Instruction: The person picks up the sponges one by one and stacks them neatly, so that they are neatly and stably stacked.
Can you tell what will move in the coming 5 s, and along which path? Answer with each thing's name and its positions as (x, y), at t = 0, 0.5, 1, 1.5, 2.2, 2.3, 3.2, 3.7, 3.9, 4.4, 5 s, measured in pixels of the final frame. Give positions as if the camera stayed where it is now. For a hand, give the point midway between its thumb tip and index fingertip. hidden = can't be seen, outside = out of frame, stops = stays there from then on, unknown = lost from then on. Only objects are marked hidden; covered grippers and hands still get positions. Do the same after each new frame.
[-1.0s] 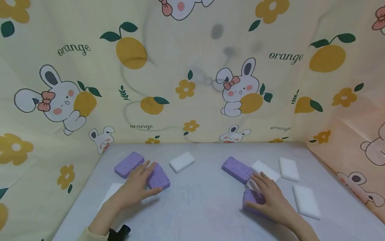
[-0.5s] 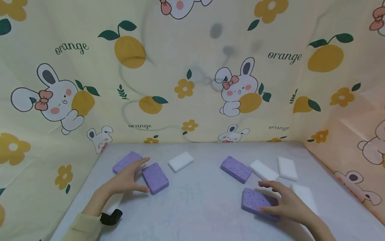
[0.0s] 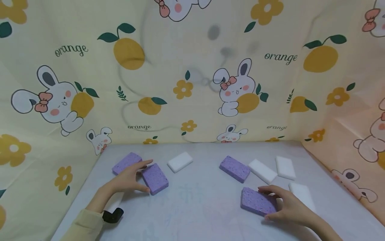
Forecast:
purple sponge: (258, 202) (258, 202) (257, 204) (243, 202) (208, 199) (205, 195) (201, 198) stops
right hand: (266, 202) (266, 203) (265, 202) (252, 199) (217, 196) (214, 193) (210, 195) stops

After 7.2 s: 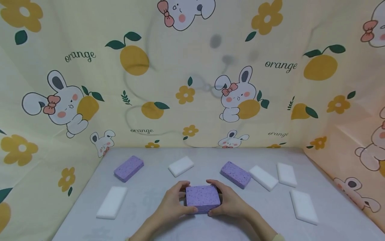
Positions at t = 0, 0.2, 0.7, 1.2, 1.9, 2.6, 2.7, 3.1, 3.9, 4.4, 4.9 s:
right hand: (212, 196) (212, 196) (212, 196) (212, 196) (212, 197) (213, 197) (216, 196) (256, 187) (311, 194) (309, 199) (307, 200)

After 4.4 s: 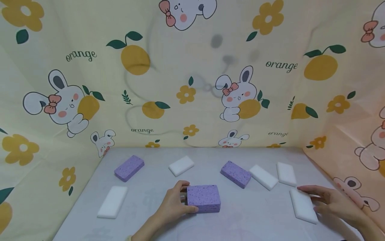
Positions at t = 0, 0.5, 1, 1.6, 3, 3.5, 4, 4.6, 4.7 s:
purple sponge: (203, 197) (204, 197) (204, 197) (203, 197) (203, 197) (203, 197) (203, 197) (202, 205) (202, 206)
white sponge: (303, 206) (298, 205) (299, 206) (298, 207) (291, 200) (281, 192) (251, 185) (207, 193) (207, 192)
right hand: (309, 199) (307, 199) (305, 199) (306, 200) (300, 196) (289, 190) (260, 185) (218, 191) (216, 191)

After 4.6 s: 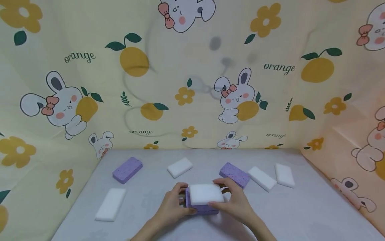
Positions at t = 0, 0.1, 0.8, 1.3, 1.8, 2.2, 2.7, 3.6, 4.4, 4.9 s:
left hand: (198, 197) (198, 198) (198, 197) (198, 197) (198, 197) (198, 197) (198, 197) (196, 197) (137, 193) (122, 191)

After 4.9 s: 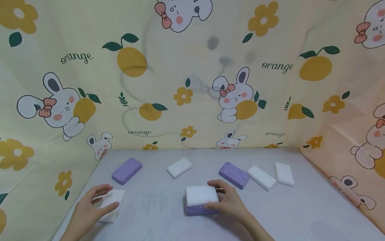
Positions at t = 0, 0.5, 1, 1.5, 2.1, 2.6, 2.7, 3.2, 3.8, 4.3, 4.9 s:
white sponge: (110, 205) (111, 205) (113, 205) (114, 205) (115, 205) (115, 204) (115, 204) (115, 202) (116, 202) (117, 202) (119, 202)
left hand: (121, 192) (121, 197) (121, 198) (122, 199) (122, 199) (123, 197) (123, 197) (123, 196) (123, 195) (125, 196) (128, 196)

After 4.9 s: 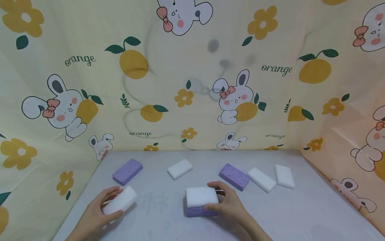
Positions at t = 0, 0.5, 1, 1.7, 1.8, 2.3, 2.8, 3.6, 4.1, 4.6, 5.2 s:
white sponge: (120, 202) (122, 203) (123, 202) (153, 196) (161, 193) (199, 188) (202, 192) stops
left hand: (129, 197) (130, 197) (131, 196) (160, 193) (167, 191) (202, 185) (205, 189) stops

